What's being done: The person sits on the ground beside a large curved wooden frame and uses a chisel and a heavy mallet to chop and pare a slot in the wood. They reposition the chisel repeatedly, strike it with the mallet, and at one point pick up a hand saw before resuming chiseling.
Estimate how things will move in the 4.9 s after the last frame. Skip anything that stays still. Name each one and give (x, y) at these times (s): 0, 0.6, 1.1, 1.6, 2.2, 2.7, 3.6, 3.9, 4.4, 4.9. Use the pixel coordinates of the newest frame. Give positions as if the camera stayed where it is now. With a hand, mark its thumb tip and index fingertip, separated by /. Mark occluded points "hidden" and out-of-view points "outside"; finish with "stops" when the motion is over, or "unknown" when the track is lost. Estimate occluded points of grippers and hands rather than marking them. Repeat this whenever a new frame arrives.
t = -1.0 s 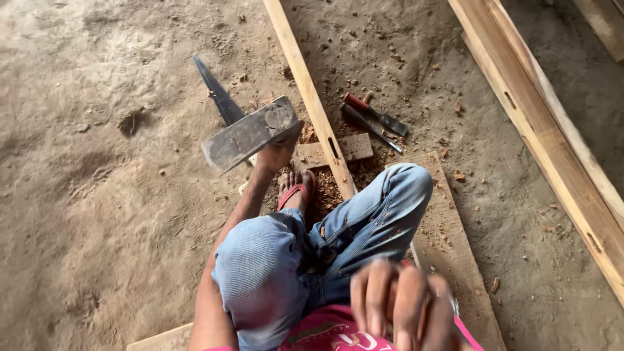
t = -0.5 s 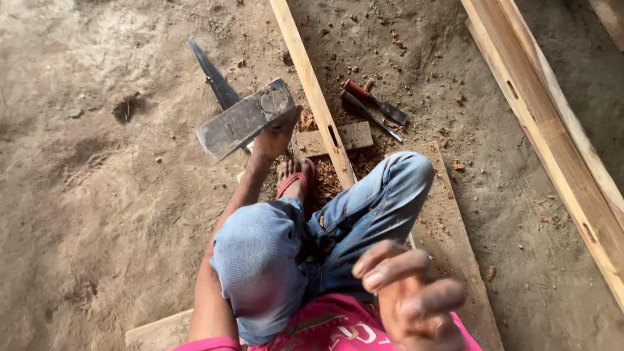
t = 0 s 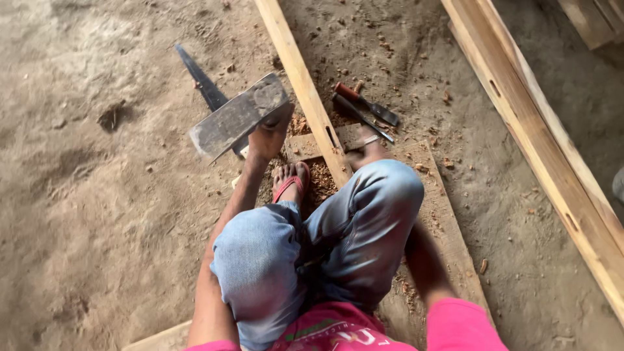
heavy block-headed mallet: (240, 118) (252, 116) (265, 134) (282, 139) (229, 150) (211, 143) (237, 81) (238, 81) (245, 92) (251, 97)
red-handled wide chisel: (368, 104) (368, 104) (368, 104) (368, 104) (368, 104) (362, 106) (352, 104) (356, 101) (361, 112) (361, 113)
narrow wooden beam with slots: (314, 107) (310, 111) (328, 149) (329, 160) (324, 132) stops
left hand: (295, 106)/(292, 105) (300, 104)/(296, 91) (304, 129)/(303, 123) (311, 126)/(309, 124) (289, 126)/(279, 128) (267, 117)/(263, 120) (288, 78)/(283, 101) (289, 79)/(285, 99) (293, 95)/(290, 91) (297, 101)/(295, 98)
right hand: (355, 137)/(351, 125) (340, 214)/(341, 202) (388, 310)/(397, 300) (380, 303)/(389, 285) (388, 108)/(389, 102) (350, 97)/(343, 84) (349, 89)/(360, 81) (369, 86)/(371, 89) (378, 94)/(382, 105) (381, 94)/(382, 105)

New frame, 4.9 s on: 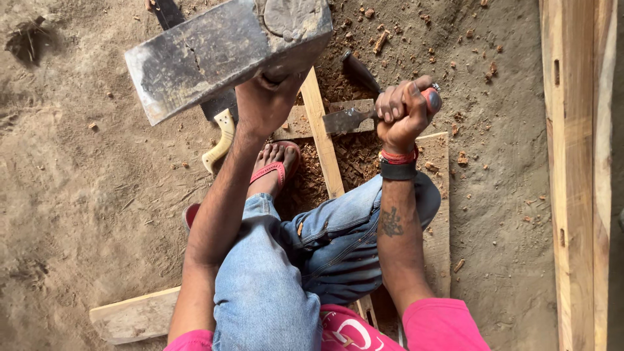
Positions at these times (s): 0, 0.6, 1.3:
heavy block-headed mallet: (227, 56) (228, 69) (219, 75)
red-handled wide chisel: (378, 112) (378, 116) (360, 119)
left hand: (295, 71)/(292, 65) (296, 86)/(293, 88) (316, 99)/(323, 77)
right hand: (413, 87)/(410, 100) (408, 91)/(406, 104) (347, 102)/(357, 98)

